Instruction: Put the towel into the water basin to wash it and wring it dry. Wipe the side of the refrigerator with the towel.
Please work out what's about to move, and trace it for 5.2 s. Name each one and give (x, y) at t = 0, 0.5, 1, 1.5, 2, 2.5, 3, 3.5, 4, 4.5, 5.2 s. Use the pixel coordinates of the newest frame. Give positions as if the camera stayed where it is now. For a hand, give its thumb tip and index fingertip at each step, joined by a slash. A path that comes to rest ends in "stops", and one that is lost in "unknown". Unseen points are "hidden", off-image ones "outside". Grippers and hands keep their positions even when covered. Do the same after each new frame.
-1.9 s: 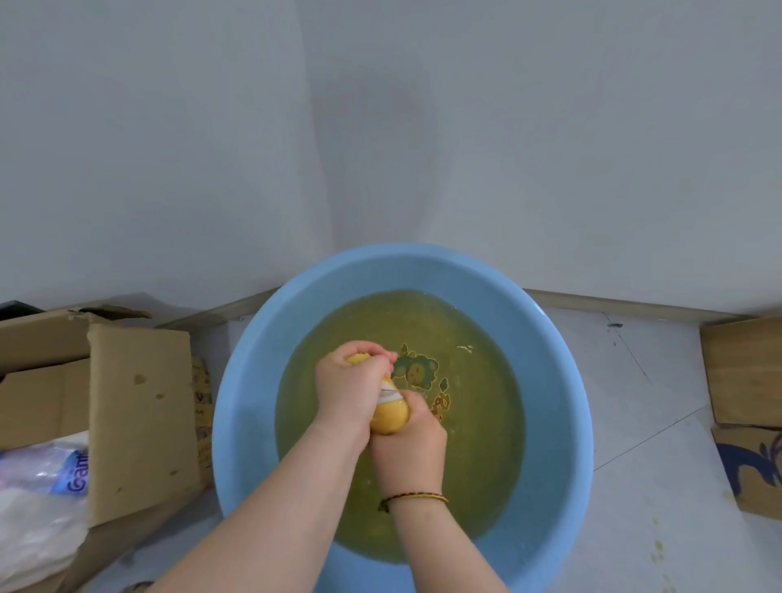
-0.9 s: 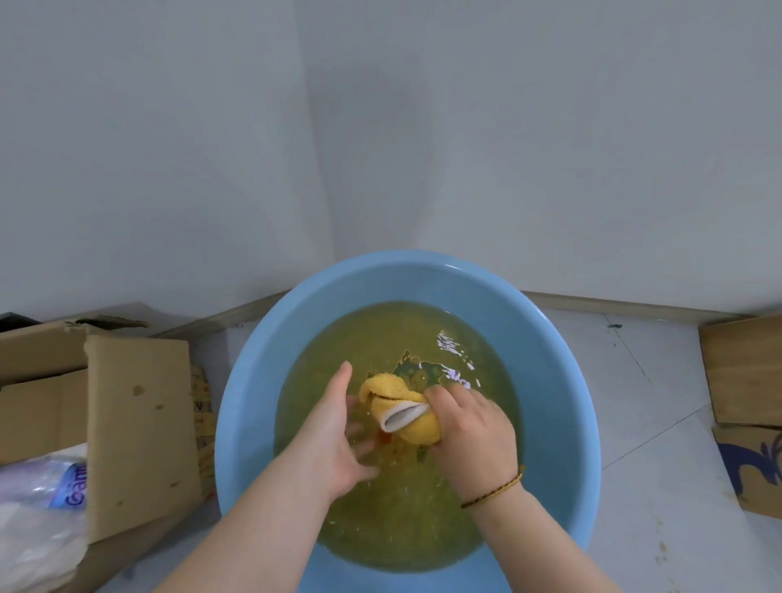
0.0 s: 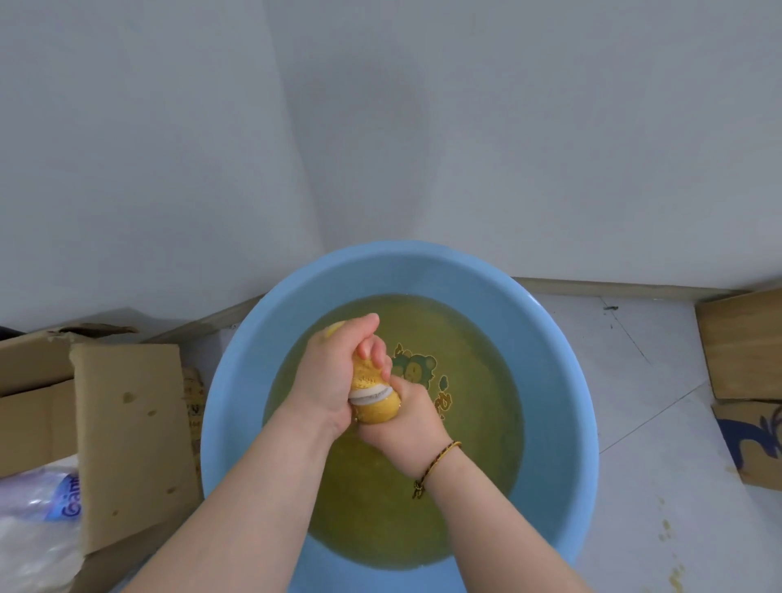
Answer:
yellow towel with white trim: (371, 391) (381, 393) (485, 334) hidden hidden hidden hidden hidden hidden hidden hidden
left hand: (379, 316)/(366, 361) (406, 319)/(395, 361) (479, 317)/(481, 286) unknown
right hand: (352, 421)/(363, 413) (353, 431)/(366, 419) (400, 401)/(467, 316) unknown

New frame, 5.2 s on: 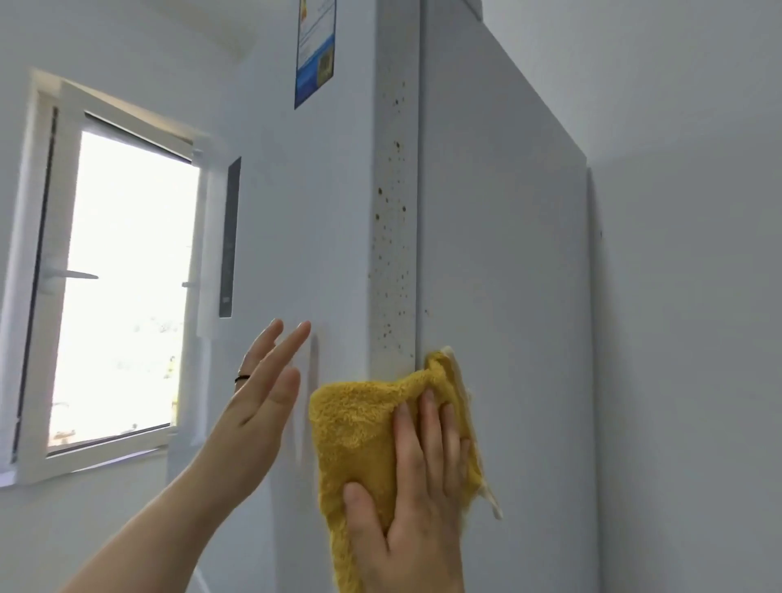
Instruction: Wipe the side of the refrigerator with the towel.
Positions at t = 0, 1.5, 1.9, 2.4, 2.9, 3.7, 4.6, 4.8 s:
yellow towel with white trim: (389, 459) (407, 358) (447, 453) (393, 587) (396, 499) (380, 389) outside outside
left hand: (306, 379)/(319, 322) (316, 382)/(307, 326) (308, 393)/(316, 330) (265, 562)/(277, 474) outside/(288, 564) outside/(284, 578) outside outside
right hand: (349, 466)/(402, 380) (375, 375)/(426, 294) (415, 454)/(467, 386) outside/(391, 514) (368, 510)/(412, 437) (335, 391)/(401, 331) outside/(408, 574) outside

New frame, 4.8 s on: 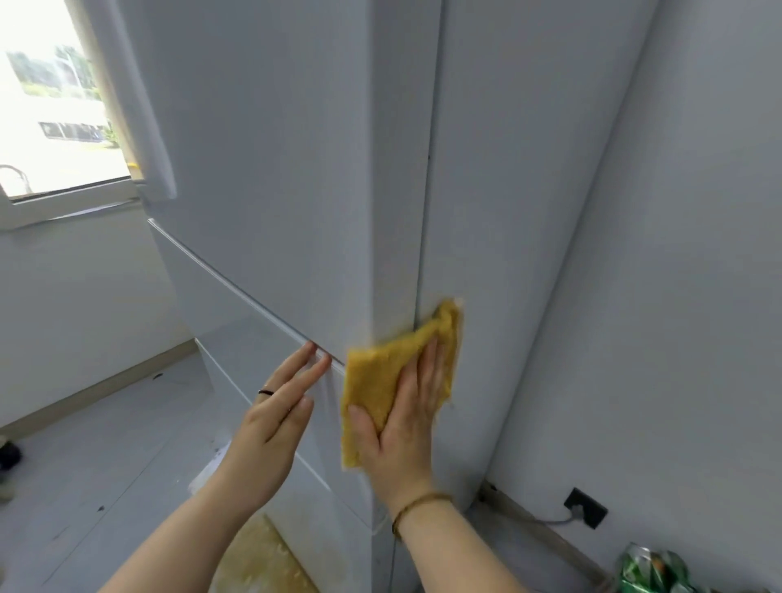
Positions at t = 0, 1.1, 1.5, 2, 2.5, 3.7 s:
yellow towel with white trim: (396, 381) (396, 403) (388, 482) (388, 439) (383, 534) (380, 553)
left hand: (316, 397)/(338, 354) (332, 409)/(336, 348) (333, 441)/(331, 386) (327, 538)/(340, 497) (331, 527)/(340, 505) (334, 575)/(342, 503)
right hand: (350, 396)/(417, 337) (354, 416)/(414, 370) (360, 491)/(410, 442) (354, 453)/(399, 398) (346, 548)/(387, 501) (351, 563)/(386, 527)

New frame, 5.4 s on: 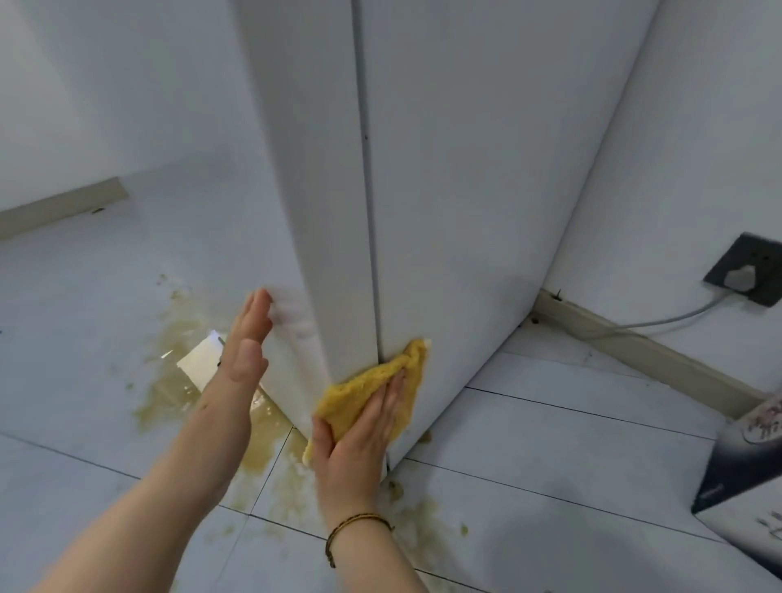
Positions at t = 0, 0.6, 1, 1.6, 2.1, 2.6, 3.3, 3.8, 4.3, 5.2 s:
yellow towel with white trim: (369, 400) (378, 464) (365, 384) (190, 25) hidden hidden hidden outside outside hidden
left hand: (287, 282)/(263, 266) (267, 360)/(273, 292) (265, 360)/(271, 296) outside unknown
right hand: (316, 401)/(395, 365) (343, 475)/(403, 433) (327, 403)/(391, 344) (174, 129)/outside unknown

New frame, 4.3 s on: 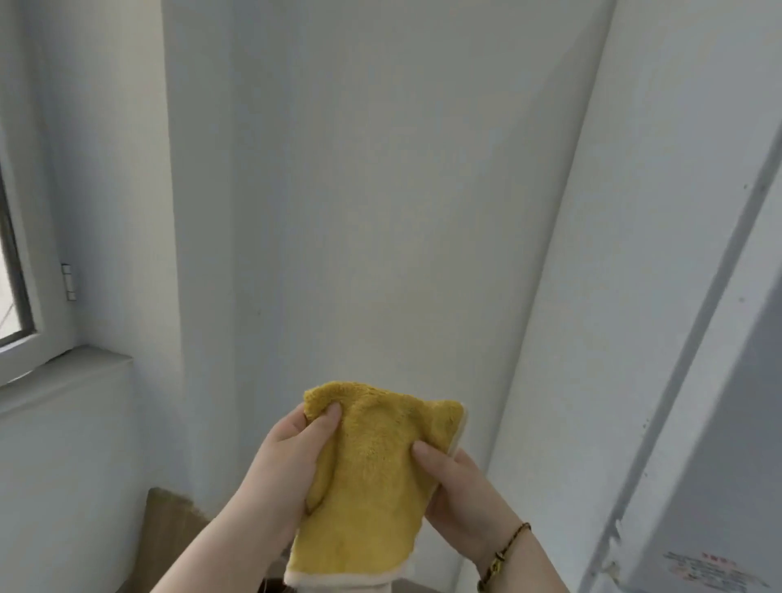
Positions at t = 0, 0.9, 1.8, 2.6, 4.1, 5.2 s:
yellow towel with white trim: (370, 479) (561, 369) outside outside (724, 248) (673, 336)
left hand: (340, 401)/(361, 410) (553, 314)/(565, 305) (596, 211)/(650, 163) (662, 216)/(697, 204) (630, 217)/(667, 176) (662, 249)/(654, 191)
right hand: (410, 469)/(369, 446) (642, 313)/(614, 302) (709, 185)/(764, 91) outside (670, 282)/(725, 211) (652, 314)/(713, 305)

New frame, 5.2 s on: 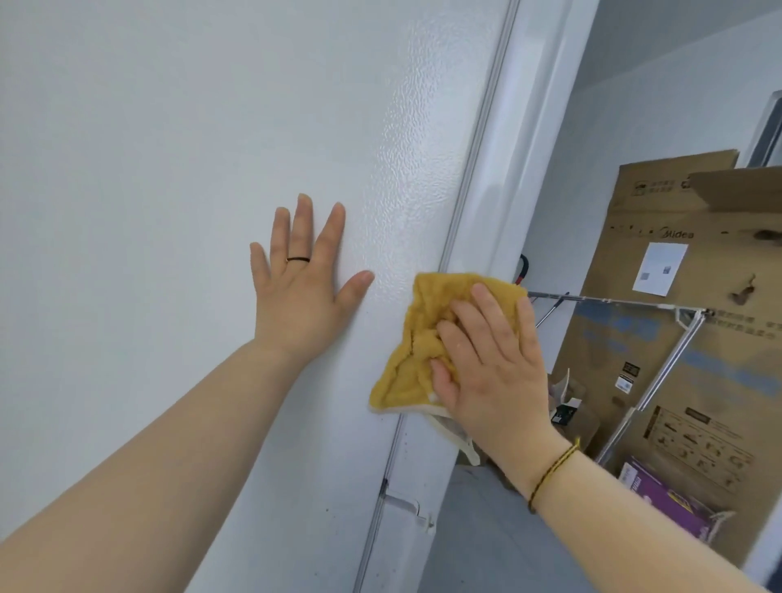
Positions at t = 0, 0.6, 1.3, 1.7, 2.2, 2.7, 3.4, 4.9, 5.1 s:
yellow towel with white trim: (450, 348) (449, 404) (462, 413) (424, 525) (418, 519) (372, 520) (381, 554) outside outside
left hand: (369, 263)/(332, 197) (333, 379)/(298, 305) (320, 399)/(297, 329) (314, 459)/(304, 412) (320, 492)/(297, 436) (268, 555)/(270, 502) (263, 561)/(253, 512) (263, 566)/(254, 515) (261, 572)/(253, 516)
right hand: (437, 336)/(448, 315) (424, 398)/(431, 363) (440, 409)/(426, 375) (401, 523)/(396, 515) (400, 515)/(385, 501) (322, 537)/(333, 484) (331, 570)/(342, 500) outside outside

